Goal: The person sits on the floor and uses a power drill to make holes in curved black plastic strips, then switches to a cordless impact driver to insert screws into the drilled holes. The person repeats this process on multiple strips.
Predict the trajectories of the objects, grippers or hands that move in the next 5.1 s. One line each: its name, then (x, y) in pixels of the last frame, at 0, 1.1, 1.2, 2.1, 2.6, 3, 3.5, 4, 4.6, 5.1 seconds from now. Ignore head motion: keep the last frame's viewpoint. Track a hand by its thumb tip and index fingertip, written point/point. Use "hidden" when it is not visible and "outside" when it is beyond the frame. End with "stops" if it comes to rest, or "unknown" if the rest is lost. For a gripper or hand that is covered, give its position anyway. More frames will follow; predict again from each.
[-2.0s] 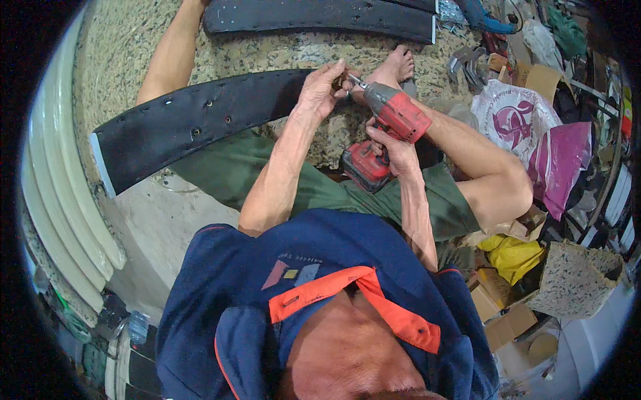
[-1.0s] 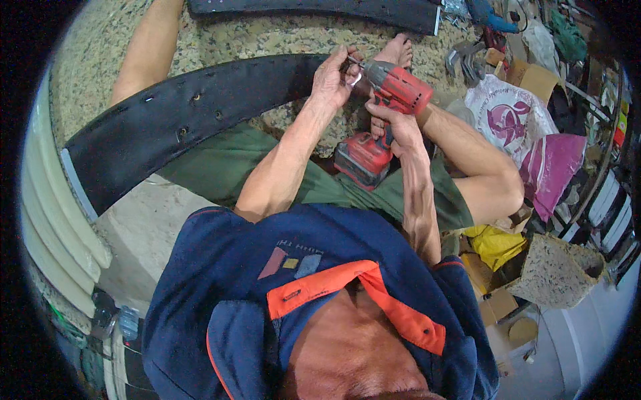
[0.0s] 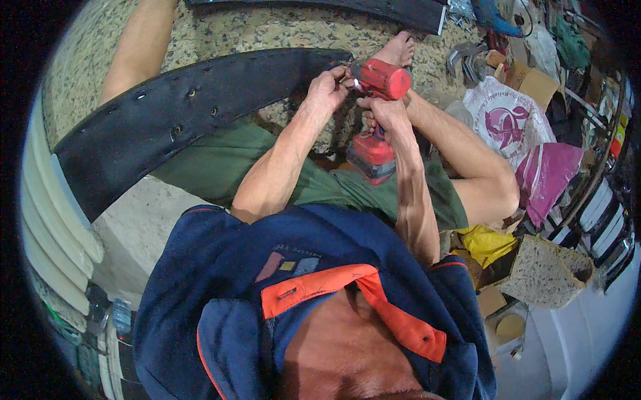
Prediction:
red cordless impact driver: (381, 92) (372, 90) (385, 92) (386, 108) (379, 104) (378, 111) (375, 104) (366, 97) stops
curved black strip: (190, 102) (193, 99) (192, 97) (185, 96) (186, 98) (190, 115) (189, 115) (190, 109) (192, 104) (187, 107)
left hand: (336, 72)/(346, 65) (348, 54)/(347, 61) (352, 53)/(347, 63) (334, 56)/(346, 63) (325, 64)/(338, 69) (332, 89)/(341, 83) (328, 87)/(336, 83) (325, 92)/(334, 90) (332, 94)/(335, 94) (331, 99)/(330, 100)
right hand: (360, 101)/(363, 95) (354, 96)/(360, 85) (363, 101)/(368, 92) (362, 120)/(366, 108) (362, 119)/(369, 94) (363, 128)/(367, 106) (363, 120)/(362, 101) (357, 112)/(356, 89) (352, 115)/(356, 90) (356, 111)/(364, 89)

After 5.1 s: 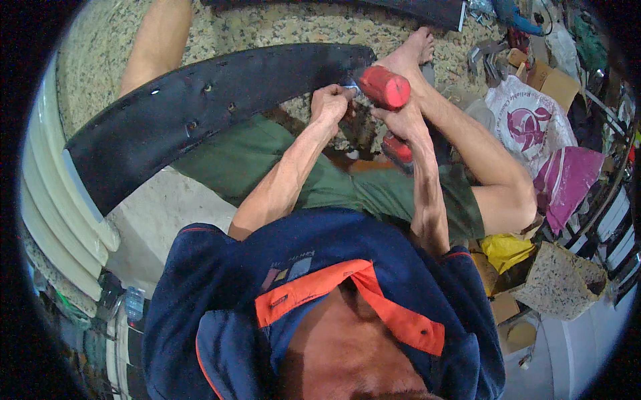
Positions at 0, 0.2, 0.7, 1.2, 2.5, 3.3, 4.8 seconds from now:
red cordless impact driver: (387, 94) (387, 96) (410, 114) (409, 115) (402, 105) (392, 97) (521, 236)
curved black strip: (205, 101) (205, 103) (201, 102) (201, 102) (206, 105) (208, 95) (211, 71)
left hand: (352, 95)/(351, 96) (352, 92)/(351, 94) (352, 70)/(357, 74) (353, 68)/(355, 74) (357, 80)/(360, 78) (353, 81)/(360, 79) (252, 92)/(280, 22)
right hand: (376, 108)/(384, 85) (373, 109)/(379, 89) (390, 129)/(394, 110) (389, 130)/(394, 109) (387, 120)/(390, 98) (379, 112)/(380, 91) (537, 228)/(536, 209)

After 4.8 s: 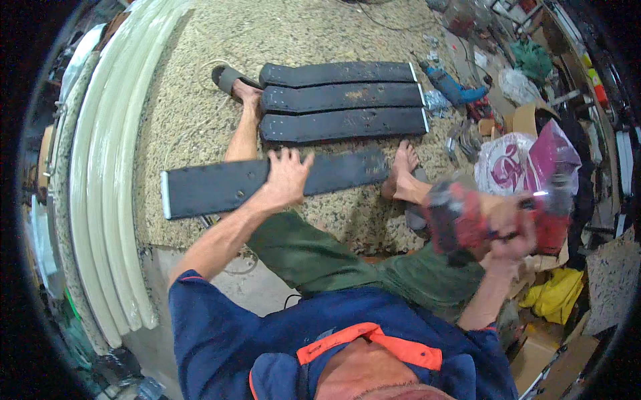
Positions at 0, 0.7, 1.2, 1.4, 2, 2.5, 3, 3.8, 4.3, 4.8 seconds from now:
red cordless impact driver: (501, 220) (486, 168) (458, 133) (457, 137) (449, 138) stops
curved black strip: (272, 182) (336, 30) (334, 45) (346, 45) (346, 45) (346, 45) (346, 45) (346, 45) (346, 45) hidden
curved black strip: (343, 125) (343, 125) (343, 125) (343, 125) (350, 123) (355, 116) (357, 92) (292, 184) (290, 188) (272, 198)
blue corded power drill: (451, 87) (451, 87) (451, 87) (451, 87) (451, 87) (451, 87) (451, 87) (478, 64) (526, 67) (423, 237)
left hand: (298, 201)/(310, 154) (337, 41)/(359, 16) (355, 50)/(357, 34) (316, 72)/(305, 67) (268, 126)/(259, 112) (299, 167)/(285, 130) (357, 107)/(339, 87) (245, 201)/(244, 203) (264, 199)/(263, 197) (257, 212)/(251, 208)
right hand: (526, 216)/(515, 203) (470, 167)/(467, 164) (452, 134)/(462, 134) (452, 135)/(467, 133) (407, 122)/(421, 123) (402, 83)/(406, 83) (432, 77)/(440, 74) (468, 67)/(483, 58) (535, 90)/(538, 28) (430, 258)/(437, 217)

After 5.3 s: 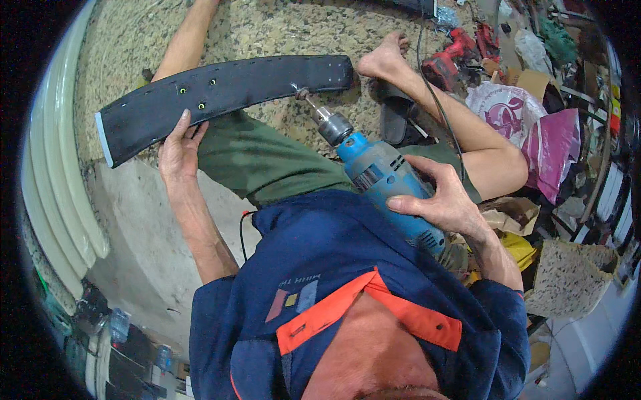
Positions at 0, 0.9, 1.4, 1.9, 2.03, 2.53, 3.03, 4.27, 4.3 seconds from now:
blue corded power drill: (386, 183) (367, 165) (394, 142) (404, 134) (405, 131) (402, 128) stops
left hand: (187, 114)/(183, 108) (333, 107)/(344, 113) (350, 87)/(363, 96) (369, 80)/(382, 92) (369, 79)/(381, 90) (365, 77)/(379, 89) (362, 74)/(376, 85) (360, 78)/(371, 86) (361, 79)/(371, 86)
right hand: (392, 206)/(404, 162) (376, 183)/(389, 147) (411, 207)/(416, 184) (416, 190)/(422, 178) (415, 188)/(420, 176) (417, 181)/(419, 172) (418, 183)/(423, 163) (411, 175)/(428, 159) (410, 175)/(428, 159)

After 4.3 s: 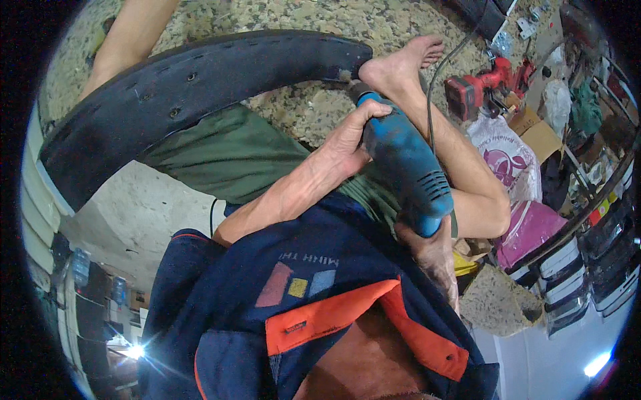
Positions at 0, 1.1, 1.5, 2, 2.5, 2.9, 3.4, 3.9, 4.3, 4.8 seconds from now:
blue corded power drill: (406, 164) (402, 159) (396, 150) (411, 161) (415, 166) (414, 163) (415, 163) (414, 161) (408, 158) (402, 149)
left hand: (387, 105)/(392, 111) (387, 98)/(394, 105) (379, 88)/(386, 96) (394, 104)/(399, 111) (409, 115)/(412, 121) (407, 112)/(410, 119) (406, 113)/(410, 119) (403, 110)/(407, 115) (401, 107)/(404, 112) (392, 96)/(396, 103)
right hand: (395, 225)/(417, 204) (395, 218)/(419, 197) (390, 211)/(408, 194) (401, 216)/(414, 202) (406, 225)/(420, 209) (402, 225)/(416, 206) (403, 225)/(420, 206) (404, 219)/(420, 197) (399, 220)/(418, 200) (396, 209)/(417, 190)

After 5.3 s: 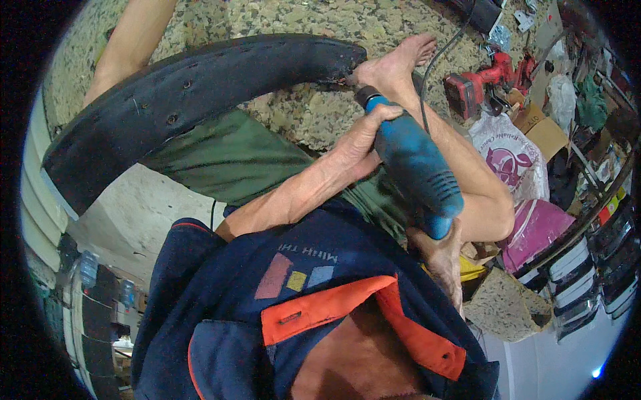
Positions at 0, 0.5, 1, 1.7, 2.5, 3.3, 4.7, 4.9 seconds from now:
blue corded power drill: (415, 163) (425, 155) (423, 150) (430, 140) (424, 122) (426, 148) (425, 126) (425, 121)
left hand: (396, 106)/(405, 114) (411, 97)/(418, 111) (408, 93)/(417, 108) (407, 80)/(419, 96) (400, 65)/(408, 77) (409, 94)/(415, 101) (396, 65)/(408, 79) (394, 58)/(406, 72)
right hand: (409, 226)/(417, 213) (417, 227)/(424, 205) (418, 220)/(425, 190) (425, 215)/(437, 194) (422, 192)/(433, 178) (419, 224)/(424, 202) (425, 205)/(433, 186) (425, 199)/(436, 180)

